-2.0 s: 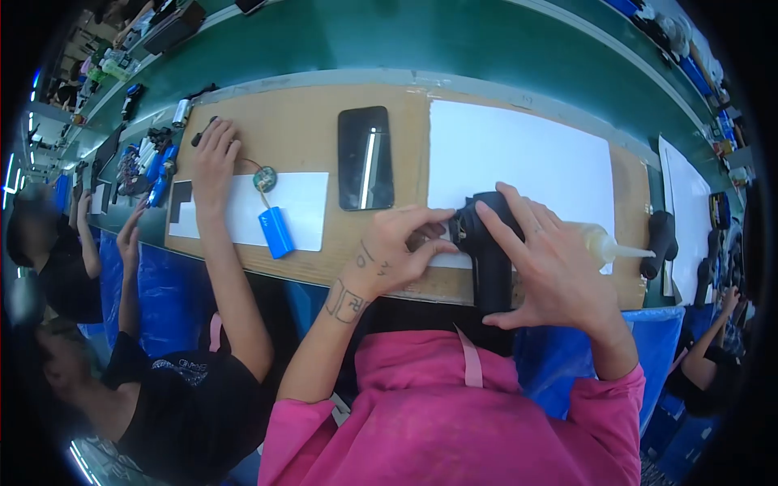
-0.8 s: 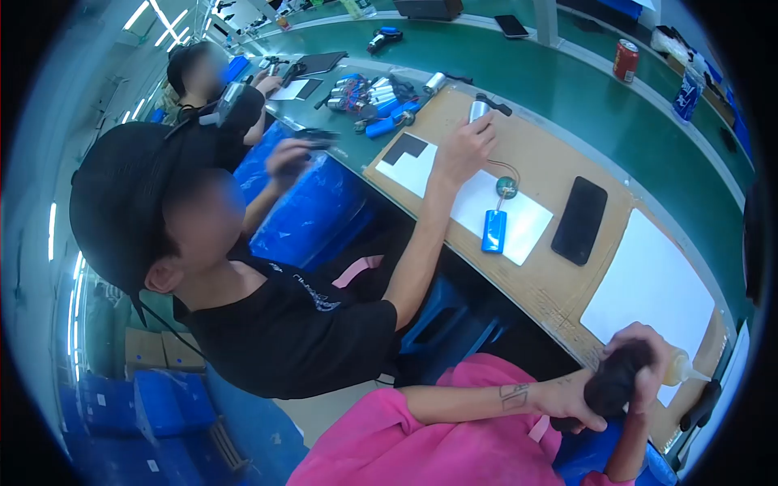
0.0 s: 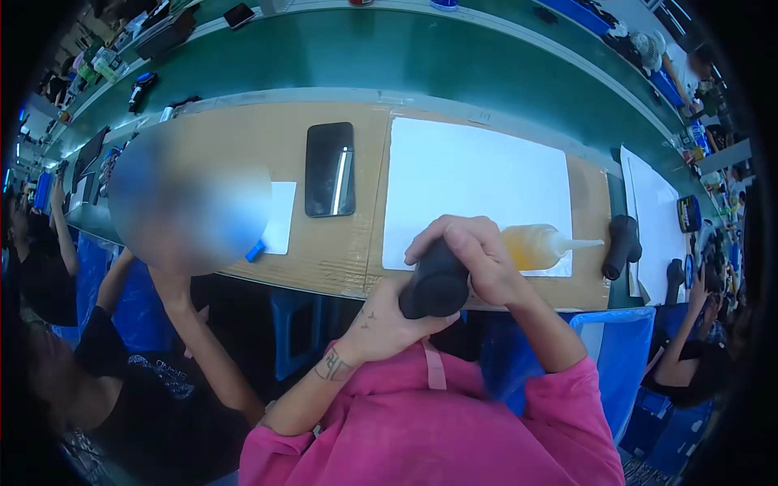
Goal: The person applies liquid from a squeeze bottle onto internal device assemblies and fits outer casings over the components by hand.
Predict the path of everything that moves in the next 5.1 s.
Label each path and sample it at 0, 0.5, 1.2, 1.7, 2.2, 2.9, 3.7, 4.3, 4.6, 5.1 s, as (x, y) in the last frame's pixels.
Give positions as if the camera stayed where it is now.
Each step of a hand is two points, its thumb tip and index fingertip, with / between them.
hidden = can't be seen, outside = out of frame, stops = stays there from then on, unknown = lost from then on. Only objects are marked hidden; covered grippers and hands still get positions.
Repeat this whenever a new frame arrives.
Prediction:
black massage gun: (438, 279) (436, 268) (459, 287) (461, 298) (442, 285) (447, 283) (468, 317) (468, 308) (421, 261) (465, 284)
left hand: (456, 317)/(444, 300) (441, 302)/(424, 266) (425, 323)/(421, 276) (415, 331)/(422, 284) (421, 328)/(411, 287) (395, 299)/(404, 299) (433, 302)/(455, 315) (445, 298)/(462, 299) (374, 262)/(442, 271) (397, 277)/(451, 302)
right hand: (448, 229)/(417, 255) (462, 236)/(436, 240) (435, 330)/(475, 282) (435, 333)/(449, 289) (431, 325)/(440, 277) (458, 310)/(441, 252) (435, 333)/(446, 299) (454, 310)/(450, 287) (469, 289)/(471, 247) (480, 309)/(462, 232)

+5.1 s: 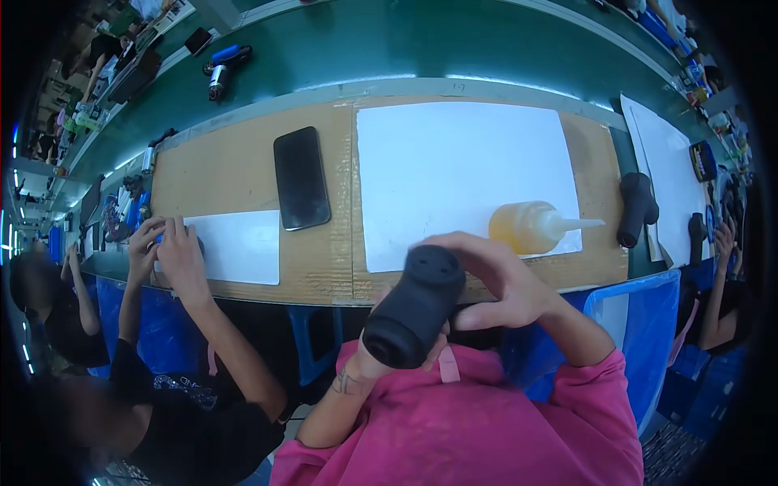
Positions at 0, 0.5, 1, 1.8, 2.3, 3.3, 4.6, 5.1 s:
black massage gun: (415, 306) (399, 281) (429, 284) (708, 226) (674, 187) (661, 194) stops
massage gun assembly with blue battery and motor: (225, 67) (225, 67) (225, 67) (225, 67) (225, 67) (404, 229) (403, 244) (408, 241)
squeeze bottle of amber liquid: (526, 227) (526, 227) (526, 227) (526, 227) (526, 227) (505, 213) (513, 271) (512, 274)
left hand: (377, 283)/(439, 304) (358, 283)/(421, 282) (398, 294)/(439, 301) (383, 250)/(376, 229) (375, 112)/(345, 74) (427, 292)/(411, 228) (393, 275)/(380, 241) (395, 278)/(382, 241)
right hand: (458, 317)/(432, 230) (445, 324)/(439, 247) (437, 324)/(437, 222) (732, 235)/(718, 209) (667, 190)/(684, 181) (484, 243)/(498, 179) (532, 296)/(537, 238) (528, 300)/(534, 245)

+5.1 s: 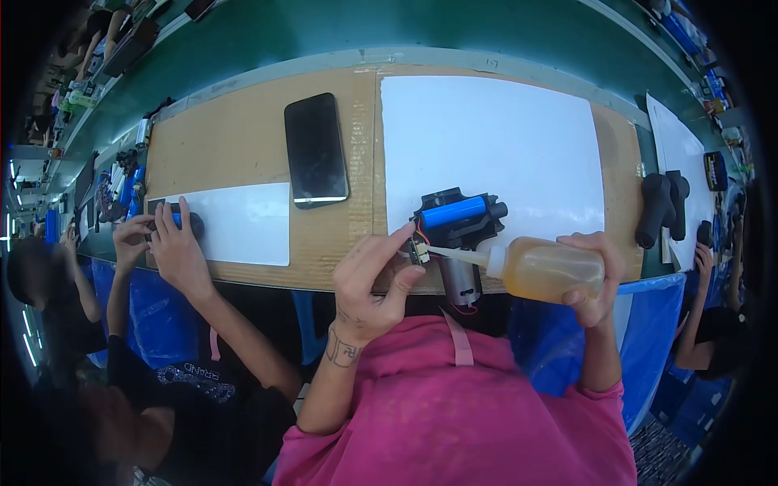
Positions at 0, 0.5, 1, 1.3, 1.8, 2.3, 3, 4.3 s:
massage gun assembly with blue battery and motor: (457, 234) (457, 236) (453, 236) (455, 237) (469, 238) (472, 239) (469, 235) (461, 238)
squeeze bottle of amber liquid: (547, 270) (550, 272) (602, 230) (618, 189) (568, 134) (586, 147) (602, 198) (602, 198)
left hand: (423, 266)/(411, 226) (422, 267)/(411, 227) (420, 269)/(410, 230) (419, 268)/(411, 230) (415, 267)/(409, 231) (410, 263)/(402, 226) stops
right hand: (563, 300)/(566, 240) (565, 299)/(566, 239) (634, 242)/(593, 203) (627, 240)/(582, 184) (596, 164)/(612, 151) (567, 168)/(612, 110) (520, 322)/(518, 286) (450, 249)/(450, 241)

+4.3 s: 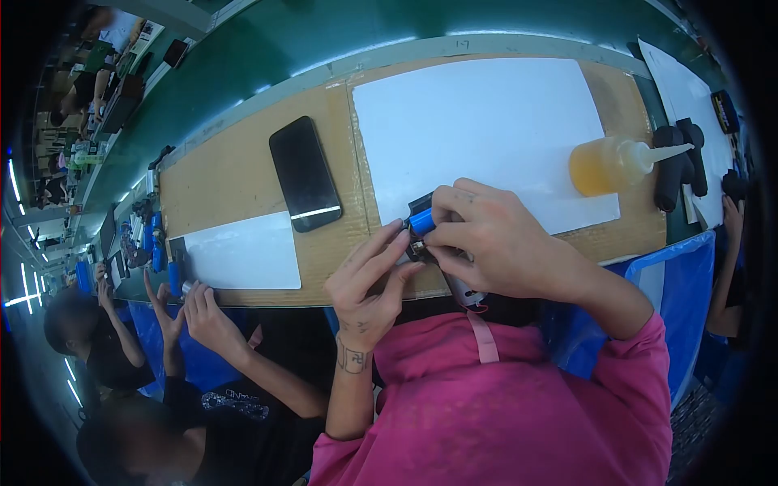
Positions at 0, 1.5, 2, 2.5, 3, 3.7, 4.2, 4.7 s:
massage gun assembly with blue battery and motor: (445, 243) (439, 234) (463, 230) (461, 240) (459, 240) (443, 321) (476, 330) (475, 322)
black outer casing half: hidden hidden (684, 349) (461, 236) (460, 235) (446, 317) (480, 328) (478, 320)
left hand: (407, 264)/(402, 235) (402, 260)/(392, 226) (416, 249)/(406, 214) (411, 250)/(404, 215) (404, 246)/(407, 214) (467, 355)/(472, 315) (503, 345)/(511, 338) (408, 283)/(487, 294)
right hand: (443, 252)/(441, 244) (631, 343)/(639, 346) (695, 331)/(690, 305) (484, 301)/(421, 204) (479, 294)/(422, 213) (410, 335)/(386, 280) (447, 296)/(444, 310) (428, 391)/(415, 357)

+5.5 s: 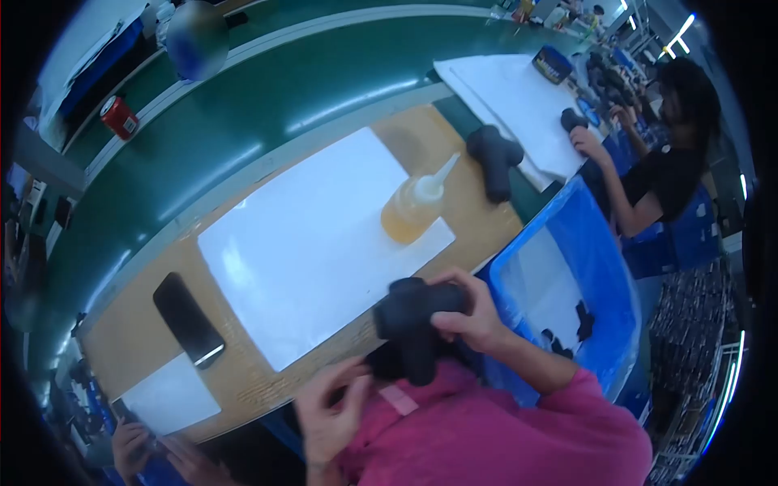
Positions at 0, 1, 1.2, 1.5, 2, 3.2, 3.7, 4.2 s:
massage gun assembly with blue battery and motor: (416, 318) (456, 129) (441, 125) stops
squeeze bottle of amber liquid: (412, 209) (412, 209) (412, 209) (405, 215) (291, 248) (290, 253) (282, 255) (293, 256)
black outer casing half: (416, 316) (456, 129) (441, 125) stops
left hand: (354, 373)/(352, 359) (283, 356)/(278, 354) (286, 352)/(280, 348) (289, 353)/(286, 350) (309, 287)/(259, 255) (265, 265)/(264, 258) (263, 258)/(264, 256) (312, 278)/(271, 243)
right hand: (433, 323)/(426, 280) (466, 112)/(463, 104) (477, 121)/(476, 103) (406, 251)/(392, 203) (290, 281)/(276, 227) (310, 291)/(284, 256) (312, 289)/(283, 241) (309, 285)/(291, 244)

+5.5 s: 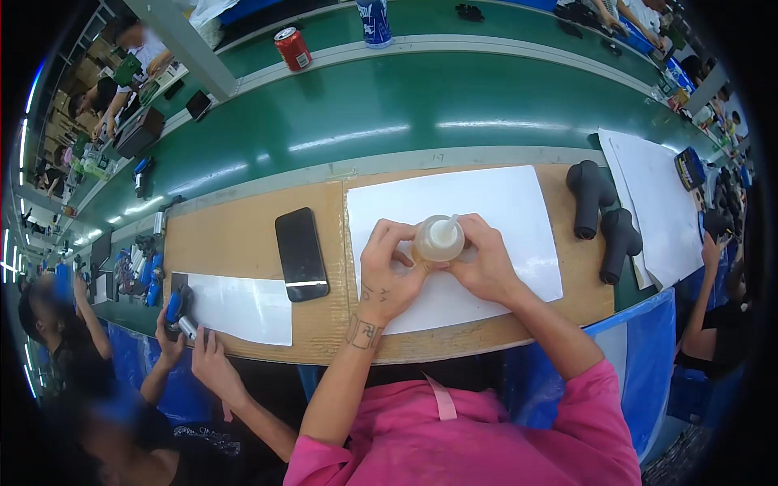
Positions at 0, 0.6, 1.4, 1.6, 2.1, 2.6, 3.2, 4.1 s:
squeeze bottle of amber liquid: (439, 241) (438, 244) (438, 246) (438, 246) (437, 247) (435, 247) (439, 245) (494, 229)
left hand: (444, 259)/(425, 234) (435, 260)/(420, 240) (431, 262)/(423, 234) (430, 262)/(421, 239) (431, 261)/(417, 248) (446, 269)/(429, 233) (437, 276)/(427, 245) (424, 270)/(422, 256)
right hand: (438, 262)/(438, 236) (435, 265)/(434, 237) (436, 270)/(434, 235) (434, 269)/(436, 227) (440, 267)/(437, 236) (439, 268)/(438, 224) (450, 265)/(438, 223) (458, 250)/(466, 209)

